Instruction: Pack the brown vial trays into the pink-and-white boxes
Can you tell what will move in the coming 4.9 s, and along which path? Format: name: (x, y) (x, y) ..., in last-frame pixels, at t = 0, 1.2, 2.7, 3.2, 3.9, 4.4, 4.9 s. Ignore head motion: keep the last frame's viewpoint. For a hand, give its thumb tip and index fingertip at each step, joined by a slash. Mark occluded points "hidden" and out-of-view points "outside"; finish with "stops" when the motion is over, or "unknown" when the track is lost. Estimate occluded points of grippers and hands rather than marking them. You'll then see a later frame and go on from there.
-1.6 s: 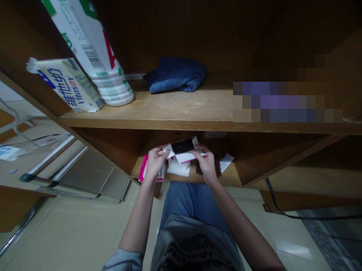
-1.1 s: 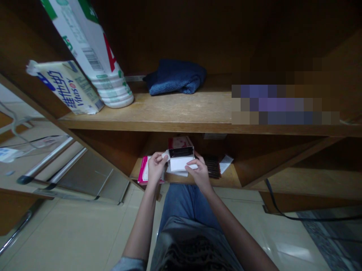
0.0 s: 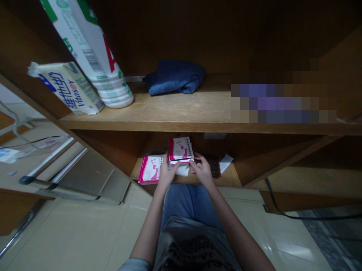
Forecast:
pink-and-white box: (181, 150) (147, 166) (149, 161) stops
brown vial trays: (212, 166) (212, 166) (208, 165) (208, 165) (202, 163) (203, 166) (204, 175)
left hand: (179, 161)/(171, 152) (141, 173)/(133, 169) (207, 179)/(201, 166) (198, 171)/(194, 164) (201, 168)/(194, 157) (199, 177)/(196, 159) (198, 173)/(199, 166)
right hand: (190, 160)/(193, 154) (157, 184)/(156, 171) (219, 169)/(220, 167) (214, 170)/(218, 165) (206, 172)/(209, 160) (206, 177)/(213, 164) (206, 178)/(212, 169)

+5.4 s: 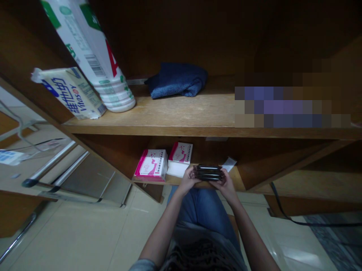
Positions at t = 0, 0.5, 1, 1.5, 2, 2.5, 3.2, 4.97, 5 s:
pink-and-white box: (180, 155) (180, 155) (180, 155) (180, 155) (180, 155) (180, 155) (180, 155) (192, 156) (192, 156)
brown vial trays: (208, 173) (206, 169) (205, 171) (207, 171) (209, 174) (210, 175) (209, 176) (194, 188) (194, 188)
folded white paper leaflet: (229, 164) (229, 164) (229, 164) (229, 164) (229, 165) (227, 168) (214, 170) (195, 176) (195, 176)
left hand: (202, 180)/(201, 168) (203, 172)/(203, 165) (206, 179)/(199, 165) (208, 179)/(201, 165) (208, 176)/(205, 167) (208, 177)/(206, 167) (209, 180)/(206, 168) unknown
right hand: (210, 180)/(216, 171) (212, 176)/(215, 174) (209, 181)/(213, 171) (210, 181)/(213, 171) (228, 170)/(237, 160) (229, 162)/(228, 160) (216, 169)/(218, 165) (196, 179)/(193, 176) (195, 179)/(193, 176)

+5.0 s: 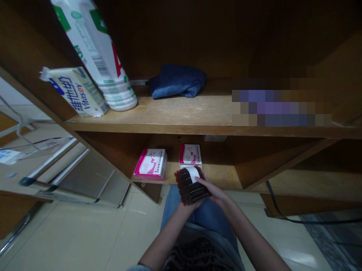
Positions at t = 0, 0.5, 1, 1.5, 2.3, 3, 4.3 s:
brown vial trays: (192, 186) (198, 180) (194, 180) (193, 172) (193, 168) (193, 165) hidden
folded white paper leaflet: (193, 175) (198, 169) (196, 171) (197, 164) hidden hidden hidden
left hand: (206, 187)/(204, 182) (199, 191)/(202, 184) (193, 188)/(190, 173) (194, 189)/(194, 177) (193, 189)/(193, 178) (189, 185)/(187, 174) (191, 173)/(185, 160)
right hand: (193, 177)/(191, 175) (198, 173)/(194, 178) (197, 173)/(193, 178) (199, 170)/(195, 169) (191, 191)/(189, 176) (202, 174)/(203, 171) (198, 174)/(199, 172)

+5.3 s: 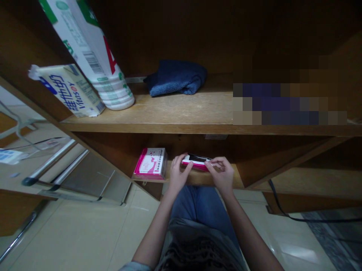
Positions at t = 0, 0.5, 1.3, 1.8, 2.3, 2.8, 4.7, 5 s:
pink-and-white box: (150, 162) (150, 162) (150, 162) (150, 162) (150, 162) (150, 162) (160, 154) (160, 153)
pink-and-white box: (195, 163) (200, 171) (201, 168) (199, 168) (158, 161) (147, 160) (157, 167) (157, 166)
pink-and-white box: (149, 177) (149, 177) (149, 177) (149, 177) (149, 177) (149, 177) (162, 145) (163, 144)
left hand: (191, 163)/(188, 155) (195, 175)/(193, 166) (199, 175)/(194, 163) (193, 174)/(190, 165) (139, 165)/(143, 157) (129, 155)/(138, 153) (158, 181)/(160, 170) (156, 179)/(158, 167)
right hand: (206, 162)/(210, 164) (206, 172)/(213, 163) (207, 179)/(212, 164) (205, 179)/(208, 166) (168, 184)/(175, 158) (161, 167)/(165, 155) (157, 181)/(171, 154) (163, 182)/(170, 153)

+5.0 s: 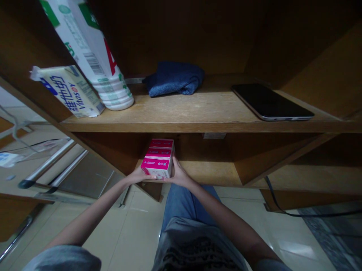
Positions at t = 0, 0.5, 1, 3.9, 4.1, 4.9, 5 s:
pink-and-white box: (159, 153) (166, 158) (148, 172) stops
pink-and-white box: (157, 166) (150, 166) (147, 156) stops
pink-and-white box: (162, 144) (169, 153) (150, 176) stops
left hand: (155, 179)/(157, 167) (146, 171)/(148, 164) (143, 154)/(146, 162) (183, 190)/(183, 190) unknown
right hand: (162, 181)/(169, 153) (157, 177)/(160, 156) (154, 156)/(154, 160) unknown

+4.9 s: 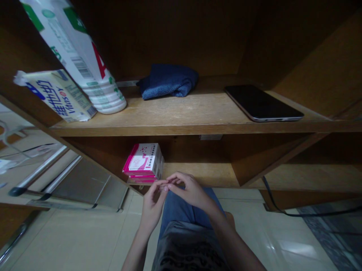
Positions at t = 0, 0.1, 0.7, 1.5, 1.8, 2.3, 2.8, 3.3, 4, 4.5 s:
left hand: (168, 187)/(168, 183) (170, 187)/(171, 186) (190, 170)/(190, 171) (190, 172)/(186, 167) stops
right hand: (169, 187)/(165, 184) (172, 186)/(169, 185) (189, 169)/(189, 172) (191, 168)/(189, 173) (192, 168)/(190, 173) (192, 168)/(191, 175) stops

